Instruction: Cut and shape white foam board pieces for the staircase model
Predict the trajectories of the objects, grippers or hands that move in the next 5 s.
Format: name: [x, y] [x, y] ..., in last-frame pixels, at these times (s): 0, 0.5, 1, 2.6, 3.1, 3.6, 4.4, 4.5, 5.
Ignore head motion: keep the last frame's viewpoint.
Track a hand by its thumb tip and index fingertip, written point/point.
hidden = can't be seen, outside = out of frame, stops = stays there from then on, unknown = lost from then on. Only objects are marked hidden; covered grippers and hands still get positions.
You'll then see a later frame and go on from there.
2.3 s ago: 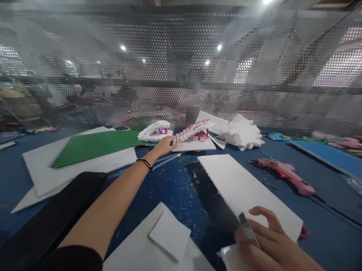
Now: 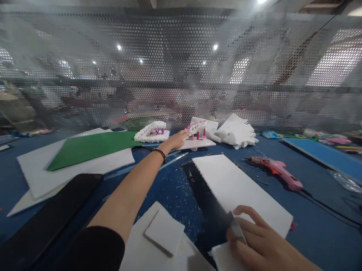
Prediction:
long metal knife blade: [239, 233] [239, 233] [240, 234] hidden hidden hidden [251, 252] [256, 262] outside
long white foam board: [239, 193] [239, 193] [239, 193] [239, 193] [239, 193] [239, 193] [240, 192] [240, 194] [252, 188]
white foam base board: [158, 254] [158, 254] [158, 254] [158, 254] [158, 254] [158, 254] [158, 254] [158, 254] outside
left hand: [189, 142]/[191, 137] [198, 138]/[199, 133] [203, 137]/[205, 131] [196, 135]/[197, 131] [190, 135]/[191, 131] unknown

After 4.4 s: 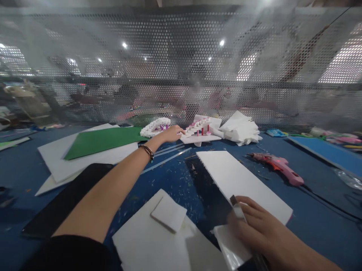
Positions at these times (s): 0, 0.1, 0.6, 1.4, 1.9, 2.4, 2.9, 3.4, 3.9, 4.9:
long metal knife blade: [248, 232] [252, 240] [259, 255] [258, 246] [250, 235] [249, 243] [248, 246] [247, 249] [233, 236] [207, 264]
long white foam board: [240, 183] [240, 183] [249, 174] [247, 176] [244, 178] [245, 179] [244, 181] [241, 179] [237, 166] [199, 189]
white foam base board: [167, 242] [167, 242] [183, 262] [174, 222] [174, 222] [174, 222] [174, 222] [174, 222] [185, 217] [159, 181]
small white foam piece: [169, 213] [169, 213] [173, 218] [157, 182] stops
left hand: [185, 138]/[187, 135] [184, 142]/[187, 141] outside/[190, 202] [122, 213]/[138, 180] [56, 219]/[66, 178] [59, 216]/[67, 179] [58, 215]/[67, 180] [63, 193]/[67, 169] [172, 257]/[175, 218] [155, 191]/[158, 189]
right hand: [242, 231]/[229, 241] [244, 231]/[232, 243] [242, 229]/[235, 236] [239, 221]/[234, 228] [237, 224]/[227, 226] [236, 225]/[225, 230] [236, 229]/[223, 234] [236, 228]/[220, 232] [221, 217]/[215, 224] outside/[185, 257]

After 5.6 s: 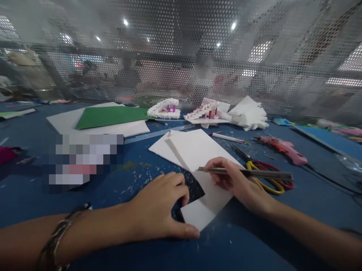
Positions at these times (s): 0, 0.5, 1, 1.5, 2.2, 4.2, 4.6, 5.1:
long metal knife blade: [245, 173] [257, 222] [250, 227] [248, 234] [224, 212] [258, 218] [224, 178] [215, 165]
long white foam board: [207, 157] [210, 161] [210, 161] [210, 161] [210, 161] [212, 161] [219, 173] [254, 184]
small white foam piece: hidden hidden hidden hidden [204, 215] [177, 190] [170, 162] [167, 164]
left hand: [199, 241]/[182, 209] [196, 245]/[177, 219] [204, 247]/[184, 213] [203, 228]/[190, 214] [204, 229]/[189, 214] [172, 200]/[173, 182] [169, 169]/[165, 163] [172, 169]/[166, 166]
right hand: [221, 160]/[205, 171] [225, 206]/[227, 210] [224, 213]/[232, 219] [231, 224]/[238, 236] [237, 230]/[238, 250] [231, 192]/[223, 194] [202, 166]/[200, 152] [200, 153]/[204, 150]

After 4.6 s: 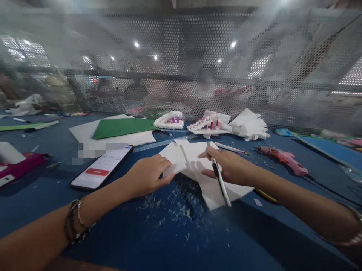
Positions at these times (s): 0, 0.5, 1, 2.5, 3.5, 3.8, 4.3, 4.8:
long metal knife blade: [221, 183] [215, 173] [183, 148] [200, 138] [181, 144] [177, 147] stops
long white foam board: [218, 179] [248, 186] stops
small white foam piece: [182, 142] [182, 142] [182, 144] [186, 152] [177, 168] [177, 168] [179, 170] [176, 172]
small white foam piece: [174, 169] [171, 171] [166, 163] [174, 188] [175, 191] [168, 175] [174, 168] [181, 167]
left hand: [173, 175]/[170, 170] [176, 175]/[170, 173] [172, 167]/[161, 164] [174, 198]/[164, 188] [173, 205]/[162, 195] [174, 182]/[161, 181] [175, 175]/[170, 166] [173, 184]/[176, 172]
right hand: [203, 173]/[201, 160] [201, 161]/[205, 158] [178, 146]/[184, 142] [180, 144]/[188, 139] [184, 140]/[184, 139] [181, 150]/[176, 141] [180, 174]/[172, 163] [181, 170]/[185, 166]

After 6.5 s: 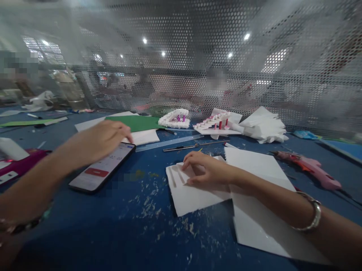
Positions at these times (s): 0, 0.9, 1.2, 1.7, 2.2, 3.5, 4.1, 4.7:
pink and white staircase model: [216, 124] [216, 124] [216, 124] [216, 124] [216, 124] [207, 120] [201, 119] [198, 122]
left hand: [131, 133]/[133, 146] [163, 169]/[166, 171] [165, 178]/[176, 172] [170, 200]/[183, 185] [182, 190]/[177, 170] [183, 188]/[186, 170] [180, 188]/[184, 170] [178, 190]/[182, 168]
right hand: [188, 184]/[183, 173] [189, 183]/[184, 173] [191, 184]/[185, 174] [191, 184]/[184, 176] [189, 186]/[185, 176] [231, 130]/[224, 125] [226, 131]/[224, 127] [224, 132]/[221, 126]

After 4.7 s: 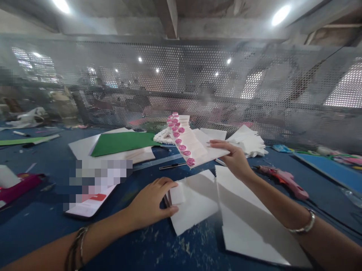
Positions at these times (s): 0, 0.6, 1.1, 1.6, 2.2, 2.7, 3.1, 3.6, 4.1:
pink and white staircase model: [191, 144] [196, 145] [199, 143] [194, 142] stops
small white foam piece: [178, 193] [177, 193] [178, 191] [178, 191] [182, 190] [181, 188] [181, 189] [182, 189] [184, 187]
left hand: [175, 209]/[178, 186] [172, 207]/[176, 187] [172, 212]/[171, 178] [179, 206]/[174, 176] [172, 205]/[169, 185] [170, 205]/[170, 188] [168, 203]/[175, 193] [163, 203]/[175, 197] [166, 206]/[179, 196]
right hand: [213, 154]/[210, 148] [219, 156]/[210, 149] [220, 155]/[210, 146] [200, 162]/[190, 157] [183, 208]/[177, 192] [179, 203]/[175, 193] [179, 204]/[173, 193] [183, 199]/[173, 189] [184, 199]/[178, 192]

